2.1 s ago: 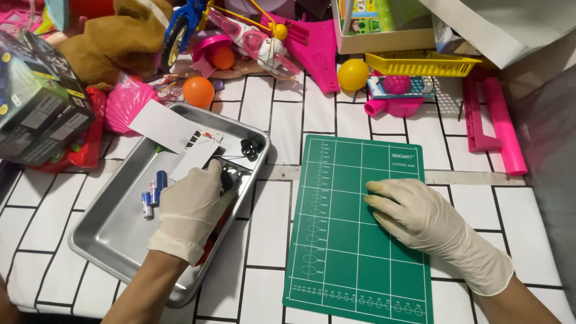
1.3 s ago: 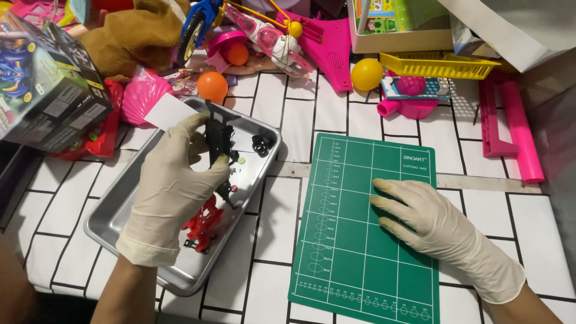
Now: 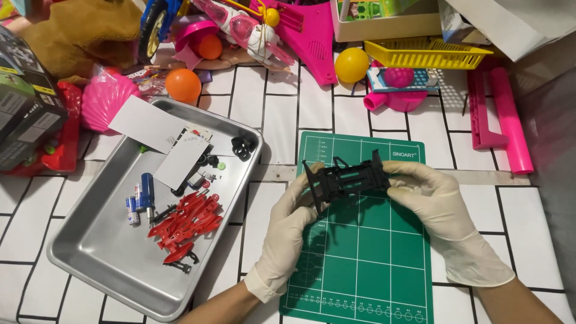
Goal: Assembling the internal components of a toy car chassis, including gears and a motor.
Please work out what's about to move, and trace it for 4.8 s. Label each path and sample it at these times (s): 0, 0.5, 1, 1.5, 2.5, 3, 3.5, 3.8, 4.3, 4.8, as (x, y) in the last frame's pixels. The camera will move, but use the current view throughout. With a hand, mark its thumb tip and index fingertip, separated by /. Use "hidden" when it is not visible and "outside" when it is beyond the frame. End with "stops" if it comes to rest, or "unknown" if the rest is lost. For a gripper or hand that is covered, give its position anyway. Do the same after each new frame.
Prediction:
black toy car chassis: (347, 181) (360, 190) (359, 200) (350, 188) (359, 189) (354, 188) stops
left hand: (314, 214)/(318, 165) (330, 222)/(336, 198) (352, 266)/(342, 221) (333, 258)/(345, 205) (345, 253)/(352, 207) (338, 231)/(347, 209) (342, 239)/(341, 214) (334, 236)/(339, 215) (333, 235)/(339, 218) (329, 230)/(339, 221)
right hand: (386, 193)/(384, 167) (381, 166)/(376, 153) (372, 168)/(363, 163) (361, 155)/(352, 151) (369, 152)/(361, 152) (368, 153)/(360, 152) (371, 155)/(362, 150) (371, 155)/(365, 144) (372, 154)/(370, 143) (371, 154)/(370, 141)

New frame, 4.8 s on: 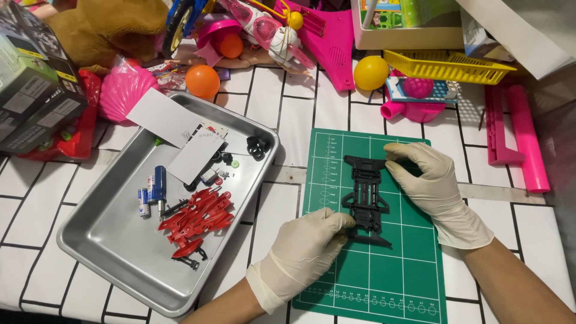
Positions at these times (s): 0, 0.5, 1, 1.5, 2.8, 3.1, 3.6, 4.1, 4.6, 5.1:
sticker sheet with blue and yellow stripe decals: (195, 156) (195, 156) (195, 156) (195, 156) (147, 141) (132, 156) (111, 177) stops
sticker sheet with black, blue and red car decals: (164, 118) (164, 118) (164, 118) (164, 118) (164, 118) (164, 118) (164, 109) (160, 136) (143, 130) (141, 131)
left hand: (340, 235)/(351, 226) (338, 236)/(348, 226) (342, 235)/(348, 225) (354, 235)/(361, 218) (131, 128)/(129, 119) (111, 140)/(124, 134) (142, 108)/(143, 86) (143, 144)/(164, 133) (134, 147)/(153, 134) (151, 138)/(145, 127)

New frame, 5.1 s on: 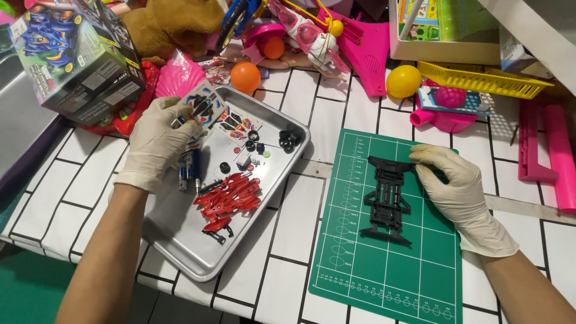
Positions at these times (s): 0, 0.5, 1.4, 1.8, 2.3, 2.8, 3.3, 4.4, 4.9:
sticker sheet with black, blue and red car decals: (202, 107) (201, 121) stops
left hand: (197, 122)/(193, 113) (223, 140)/(236, 116) (238, 137)/(239, 135) (243, 160)/(242, 146) (258, 164)/(256, 160) (256, 164)/(258, 161) (257, 158)/(262, 153) (403, 165)/(399, 155) (398, 170)/(396, 161)
right hand: (417, 165)/(410, 158) (416, 165)/(410, 159) (417, 165)/(410, 159) (416, 165)/(409, 159) (416, 166)/(409, 159) (417, 164)/(409, 160) (416, 165)/(409, 160) (402, 176)/(420, 148) (392, 177)/(404, 154)

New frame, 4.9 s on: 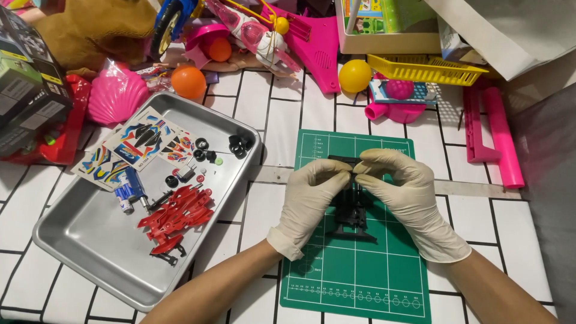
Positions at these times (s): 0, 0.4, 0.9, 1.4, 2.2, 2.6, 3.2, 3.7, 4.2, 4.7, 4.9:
left hand: (354, 172)/(352, 162) (336, 178)/(334, 154) (341, 202)/(336, 160) (344, 204)/(338, 167) (342, 204)/(339, 168) (343, 203)/(339, 167) (343, 203)/(338, 168) (344, 202)/(339, 167) (344, 204)/(341, 168) stops
right hand: (350, 179)/(359, 154) (356, 171)/(364, 147) (357, 169)/(358, 141) (354, 171)/(352, 153) (353, 171)/(348, 156) (354, 175)/(346, 150) (351, 174)/(344, 154) (356, 173)/(345, 154) (352, 174)/(346, 155) (350, 172)/(346, 158) (350, 172)/(347, 161)

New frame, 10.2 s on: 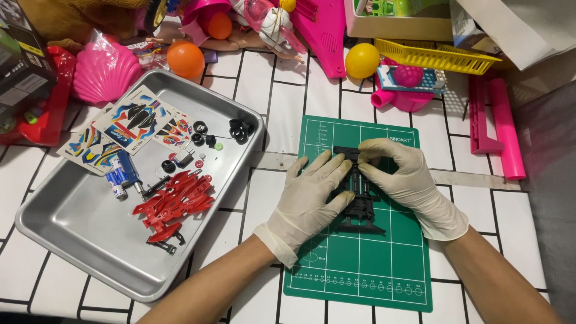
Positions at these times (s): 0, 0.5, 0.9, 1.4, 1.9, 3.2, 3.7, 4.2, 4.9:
right hand: (357, 163)/(354, 147) (361, 164)/(360, 135) (360, 163)/(357, 139) (357, 165)/(354, 144) (353, 165)/(352, 144) (357, 166)/(358, 142) (356, 165)/(356, 142) (353, 167)/(354, 143) (357, 169)/(360, 135)

